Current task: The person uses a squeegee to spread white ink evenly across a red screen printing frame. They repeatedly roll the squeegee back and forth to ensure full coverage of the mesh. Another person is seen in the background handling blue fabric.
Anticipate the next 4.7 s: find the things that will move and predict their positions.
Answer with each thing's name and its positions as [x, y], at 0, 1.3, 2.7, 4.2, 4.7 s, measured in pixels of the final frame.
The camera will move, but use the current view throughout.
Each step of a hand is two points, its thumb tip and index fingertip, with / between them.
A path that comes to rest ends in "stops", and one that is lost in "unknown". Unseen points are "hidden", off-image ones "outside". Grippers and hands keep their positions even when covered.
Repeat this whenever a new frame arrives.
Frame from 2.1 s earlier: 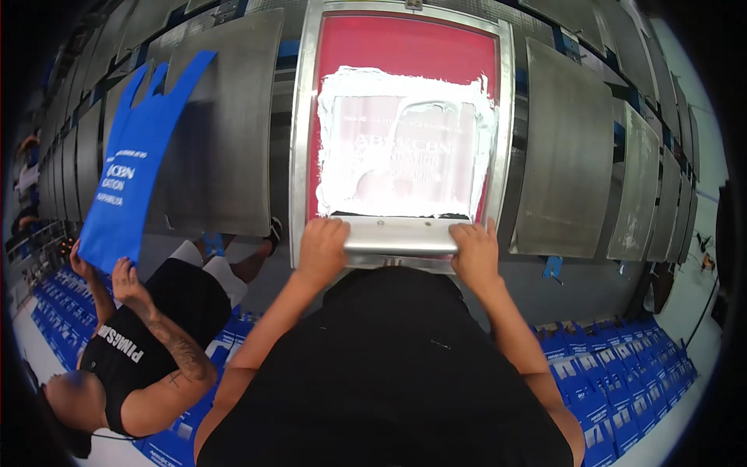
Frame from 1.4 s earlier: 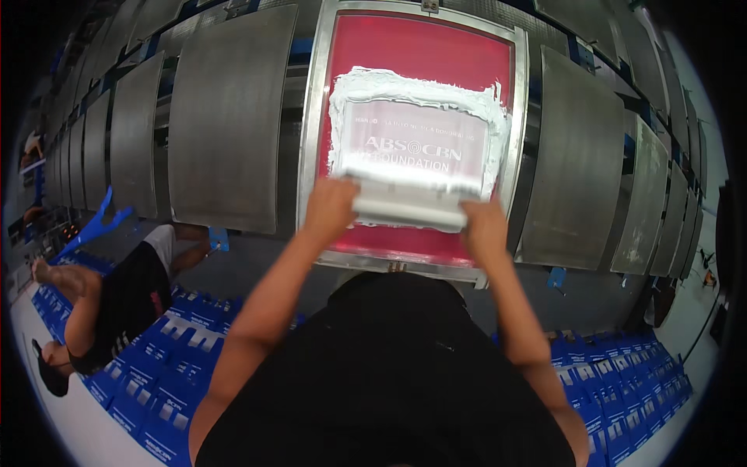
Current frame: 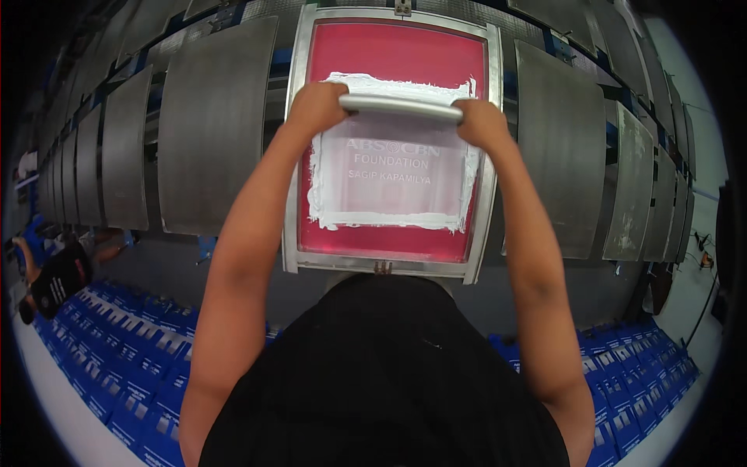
metal squeegee: [400, 110] [285, 166] [318, 123] [376, 230] [275, 208]
red screen printing frame: [393, 142] [352, 191] [371, 166] [351, 181] [348, 180]
left hand: [347, 113]/[343, 100] [312, 362]/[316, 366] [335, 332]/[340, 338] [304, 336]/[308, 342] [302, 336]/[305, 343]
right hand: [466, 128]/[454, 111] [336, 183]/[324, 155] [375, 136]/[360, 116] [370, 249]/[392, 238] [311, 241]/[308, 220]

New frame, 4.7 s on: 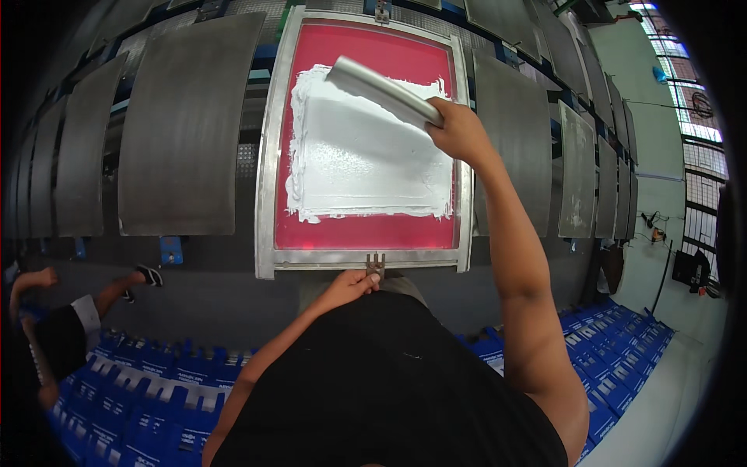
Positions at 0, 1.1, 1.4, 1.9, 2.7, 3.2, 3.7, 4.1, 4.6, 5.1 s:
metal squeegee: [391, 96] [416, 193] [423, 195] [458, 130] [476, 93] [447, 84] [368, 87] [353, 158] [354, 160] [364, 159]
red screen printing frame: [369, 140] [399, 133] [395, 132] [390, 110] [413, 92] [398, 101] [365, 119] [361, 119] [365, 116] [378, 114]
left hand: [378, 276]/[377, 288] [408, 264]/[404, 278] [404, 260]/[402, 273] [401, 219]/[400, 230] [422, 172]/[422, 184] [408, 199]/[407, 210] [369, 241]/[369, 254] [365, 240]/[364, 252] [369, 233]/[366, 245] [383, 230]/[381, 242]
right hand: [434, 125]/[428, 108] [448, 195]/[433, 177] [460, 200]/[448, 184] [477, 120]/[468, 114] [487, 86]/[481, 84] [484, 89]/[476, 75] [412, 116]/[402, 94] [388, 164]/[374, 148] [392, 166]/[378, 149] [402, 161]/[390, 144]

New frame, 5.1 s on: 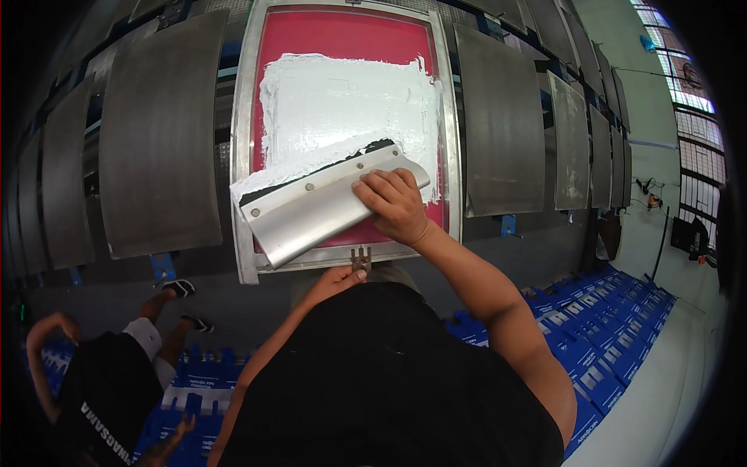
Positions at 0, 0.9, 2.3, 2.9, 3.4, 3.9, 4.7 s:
metal squeegee: [329, 204] [327, 76] [228, 158] [228, 161] [290, 143] [296, 90] [334, 106]
red screen printing frame: [348, 131] [334, 132] [276, 150] [266, 149] [277, 142] [302, 143] [324, 129]
left hand: [363, 272]/[362, 285] [352, 282]/[350, 295] [298, 283]/[303, 292] [291, 276]/[295, 286] [306, 278]/[307, 288] [327, 285]/[330, 295] [344, 274]/[346, 285]
right hand: [378, 199]/[360, 183] [385, 74]/[363, 58] [243, 123]/[221, 136] [239, 123]/[220, 137] [318, 108]/[293, 110] [340, 83]/[319, 68] [377, 113]/[361, 99]

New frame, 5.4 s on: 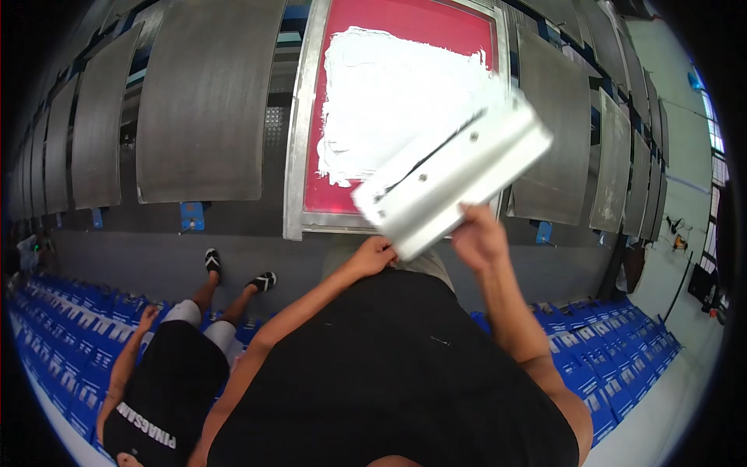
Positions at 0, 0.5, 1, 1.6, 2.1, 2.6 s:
metal squeegee: [453, 170] [456, 214] [465, 220] [410, 213] stops
red screen printing frame: [403, 107] [438, 113] [448, 117] [469, 124] [475, 129] [510, 194]
left hand: [398, 242]/[403, 243] [422, 254]/[424, 241] [429, 262]/[435, 253] [451, 266]/[457, 261] [464, 269]/[466, 270] [370, 278]/[365, 275]
right hand: [463, 201]/[453, 180] [447, 228]/[443, 225] [465, 232]/[446, 237] [487, 254]/[470, 256] [544, 245]/[539, 242] [572, 258]/[554, 260]

